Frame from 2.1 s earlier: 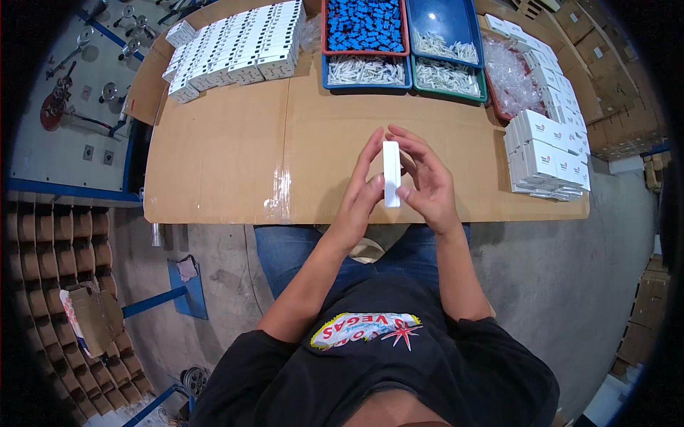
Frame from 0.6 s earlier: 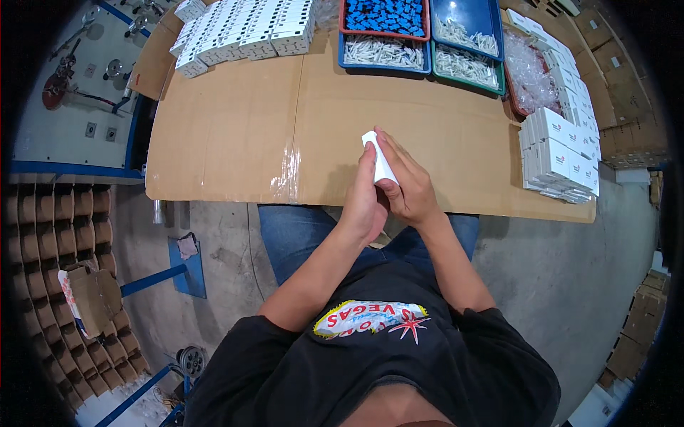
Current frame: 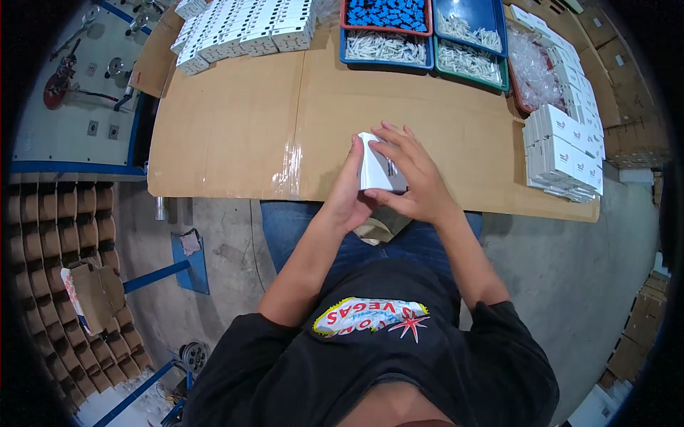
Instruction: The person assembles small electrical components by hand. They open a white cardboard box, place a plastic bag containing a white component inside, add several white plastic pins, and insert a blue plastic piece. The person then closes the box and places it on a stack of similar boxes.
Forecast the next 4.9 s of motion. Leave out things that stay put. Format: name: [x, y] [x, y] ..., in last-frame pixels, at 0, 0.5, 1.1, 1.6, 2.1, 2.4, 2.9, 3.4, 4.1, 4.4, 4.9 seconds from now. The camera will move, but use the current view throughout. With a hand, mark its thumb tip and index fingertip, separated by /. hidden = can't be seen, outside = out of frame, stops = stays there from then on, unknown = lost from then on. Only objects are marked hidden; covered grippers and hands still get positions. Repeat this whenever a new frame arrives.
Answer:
small white cardboard box: [379, 165] [377, 170] [378, 169] [374, 165] [381, 146] [373, 162] [381, 165] stops
left hand: [350, 134]/[389, 136] [355, 141]/[391, 145] [352, 141]/[386, 143] [345, 139]/[380, 143] [392, 170]/[359, 117] [349, 136]/[374, 140] [364, 144]/[395, 151] [364, 143]/[393, 149] [368, 147]/[392, 151] stops
right hand: [371, 192]/[373, 140] [368, 198]/[369, 149] [373, 196]/[367, 148] [390, 171]/[379, 156] [402, 164]/[391, 142] [374, 187]/[377, 140] [375, 187]/[380, 142] [377, 184]/[381, 142] [390, 184]/[386, 144] stops

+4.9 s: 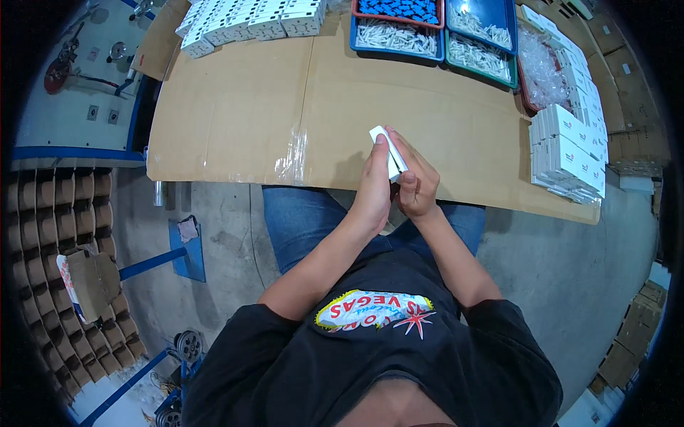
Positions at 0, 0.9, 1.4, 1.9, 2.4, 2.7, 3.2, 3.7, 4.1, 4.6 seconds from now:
small white cardboard box: [390, 154] [394, 151] [397, 154] [390, 152] [387, 150] [387, 151] [376, 139] [382, 137] [396, 140] [384, 143]
left hand: [378, 136]/[397, 136] [390, 145]/[390, 125] [383, 135]/[407, 143] [379, 140]/[400, 147] [379, 142]/[398, 150] [377, 140]/[398, 145] [374, 152]/[366, 110] [383, 169]/[372, 111] [396, 156]/[369, 104] [385, 142]/[368, 112]
right hand: [404, 169]/[393, 134] [395, 155]/[397, 127] [383, 168]/[397, 129] [381, 169]/[394, 132] [386, 166]/[393, 133] [388, 163]/[392, 130] [382, 177]/[394, 130] [386, 176]/[395, 132] [410, 167]/[405, 134] [396, 170]/[401, 143]

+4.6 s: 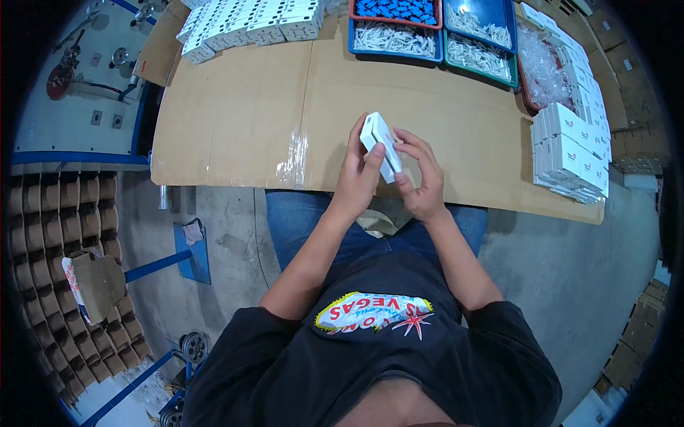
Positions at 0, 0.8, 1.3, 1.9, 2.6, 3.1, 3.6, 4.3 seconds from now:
small white cardboard box: [382, 146] [398, 159] [397, 159] [378, 147] [377, 147] [384, 144] [394, 148] [382, 150]
left hand: [383, 146]/[366, 115] [382, 140]/[408, 140] [381, 145]/[404, 152] [382, 144]/[381, 132] [386, 148]/[377, 134] [403, 169]/[370, 120] [382, 148]/[373, 121] [381, 144]/[379, 124]
right hand: [393, 173]/[398, 146] [390, 193]/[406, 130] [408, 185]/[399, 133] [391, 162]/[388, 137] [399, 155]/[386, 136] [400, 154]/[395, 131] [395, 158]/[397, 129] [390, 164]/[389, 131]

